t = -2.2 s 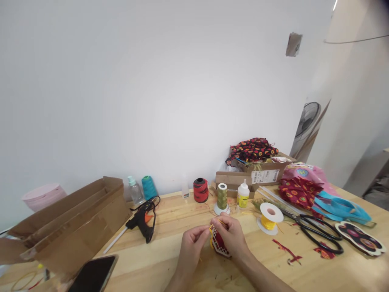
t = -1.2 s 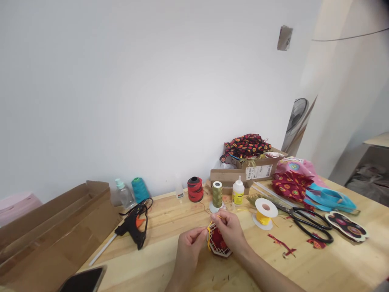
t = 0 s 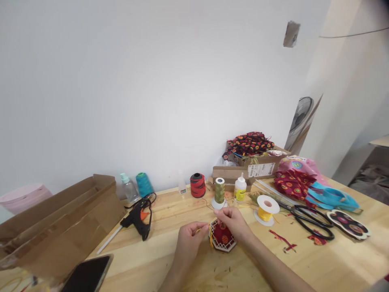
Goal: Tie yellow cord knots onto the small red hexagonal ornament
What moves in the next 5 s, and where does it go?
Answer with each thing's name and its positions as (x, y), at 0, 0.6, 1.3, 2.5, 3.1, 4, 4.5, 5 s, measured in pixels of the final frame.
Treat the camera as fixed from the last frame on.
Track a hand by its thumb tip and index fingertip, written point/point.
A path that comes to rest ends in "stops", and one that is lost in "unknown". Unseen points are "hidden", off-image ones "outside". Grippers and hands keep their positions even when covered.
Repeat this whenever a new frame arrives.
red ornament with lattice frame: (222, 236) (214, 234) (217, 233) (218, 231) (222, 237) (222, 233) (222, 235) (221, 236)
left hand: (209, 225)/(211, 225) (205, 225)/(209, 222) (205, 222)/(209, 226) (206, 223)/(203, 210) (206, 223)/(205, 214) (212, 228)/(213, 219) (212, 228)/(214, 226) (208, 223)/(211, 234)
right hand: (216, 210)/(220, 224) (208, 231)/(201, 220) (211, 226)/(205, 226) (209, 222)/(204, 224) (211, 218)/(212, 221) (220, 208)/(219, 208) (221, 206)/(221, 206) (220, 206)/(222, 207)

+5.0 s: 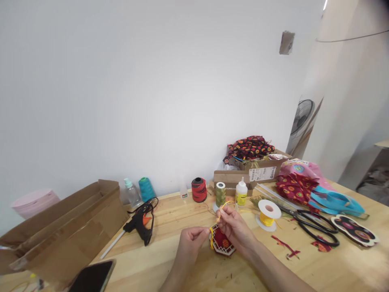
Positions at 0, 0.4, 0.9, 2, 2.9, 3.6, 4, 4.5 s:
left hand: (210, 227)/(212, 239) (209, 228)/(211, 241) (208, 228)/(210, 227) (210, 229)/(214, 227) (207, 228)/(213, 226) (208, 227)/(211, 221) (207, 229)/(210, 228) (208, 228)/(211, 228)
right hand: (221, 210)/(222, 211) (223, 208)/(223, 210) (219, 210)/(219, 213) (212, 224)/(209, 231) (212, 225)/(208, 225) (212, 223)/(209, 227) (212, 222)/(211, 228) (215, 216)/(216, 227)

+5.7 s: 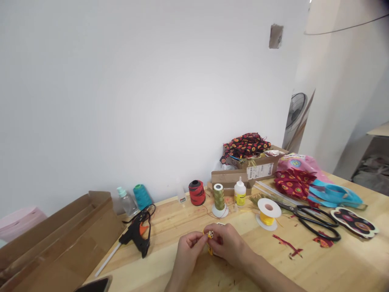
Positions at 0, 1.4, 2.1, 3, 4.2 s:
red ornament with lattice frame: (213, 241) (216, 246) (218, 243) (223, 246) (220, 246)
left hand: (209, 235)/(212, 239) (205, 234)/(205, 230) (207, 235)/(203, 230) (212, 243)/(213, 237) (211, 239)/(208, 242)
right hand: (211, 239)/(204, 234) (210, 233)/(208, 233) (212, 235)/(211, 238) (217, 226)/(218, 227) (222, 221)/(226, 214)

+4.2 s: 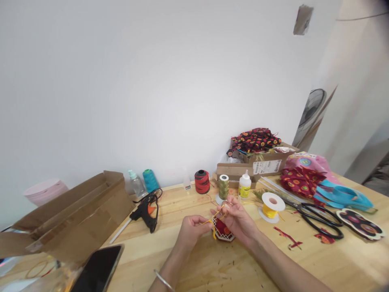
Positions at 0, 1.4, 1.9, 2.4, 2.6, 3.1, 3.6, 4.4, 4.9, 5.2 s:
red ornament with lattice frame: (223, 229) (219, 231) (217, 230) (217, 229) (218, 229) (218, 228) (218, 230) (217, 223) (219, 225) (219, 226)
left hand: (214, 223)/(211, 224) (211, 220)/(213, 224) (211, 218)/(213, 221) (209, 214)/(212, 220) (209, 216)/(213, 218) (210, 218)/(213, 218) (211, 219)/(216, 219) (207, 216)/(209, 220) (211, 218)/(215, 218) (210, 219)/(213, 219)
right hand: (226, 207)/(231, 202) (213, 217)/(209, 220) (215, 214)/(213, 220) (217, 214)/(214, 219) (217, 213)/(215, 220) (216, 214)/(214, 219) (215, 216)/(214, 223) (211, 226)/(211, 230) (215, 217)/(212, 219) (213, 214)/(212, 219)

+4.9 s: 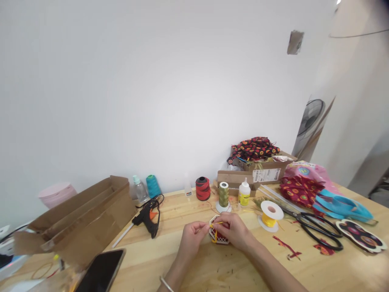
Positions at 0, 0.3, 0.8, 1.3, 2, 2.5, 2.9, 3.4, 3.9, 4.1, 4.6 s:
red ornament with lattice frame: (219, 232) (219, 233) (219, 232) (217, 231) (209, 231) (210, 231) (216, 225) (212, 228) stops
yellow cord: (213, 230) (213, 231) (213, 228) (216, 226) (206, 225) (207, 223) (208, 224) (204, 222) (203, 223) stops
left hand: (211, 225)/(214, 224) (210, 225)/(213, 226) (211, 226)/(215, 225) (212, 224)/(216, 224) (205, 220)/(208, 222) (207, 221)/(210, 223) (208, 223)/(212, 223) (202, 218)/(206, 226) (201, 220)/(205, 225) (201, 220)/(205, 222) (202, 221)/(198, 218)
right hand: (214, 224)/(212, 225) (213, 221)/(212, 226) (216, 219)/(214, 226) (218, 224)/(212, 223) (206, 224)/(202, 220) (207, 222)/(203, 219) (209, 225)/(202, 222) (206, 224)/(204, 223) (207, 222)/(202, 223) (206, 223)/(202, 222) (207, 223)/(202, 226)

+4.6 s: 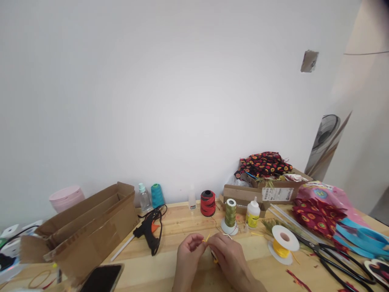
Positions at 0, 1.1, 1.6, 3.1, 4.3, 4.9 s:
red ornament with lattice frame: (216, 254) (218, 254) (217, 253) (225, 256) (221, 254) (222, 253)
yellow cord: (206, 242) (209, 241) (213, 246) (218, 251) (217, 242) (217, 239)
left hand: (207, 242)/(203, 238) (209, 239)/(202, 228) (211, 239)/(204, 225) (216, 245)/(214, 234) (215, 242)/(212, 237) (218, 246)/(219, 240)
right hand: (213, 245)/(207, 248) (215, 240)/(210, 244) (218, 241)/(209, 240) (220, 244)/(223, 246) (219, 236)/(216, 240) (221, 233)/(217, 238)

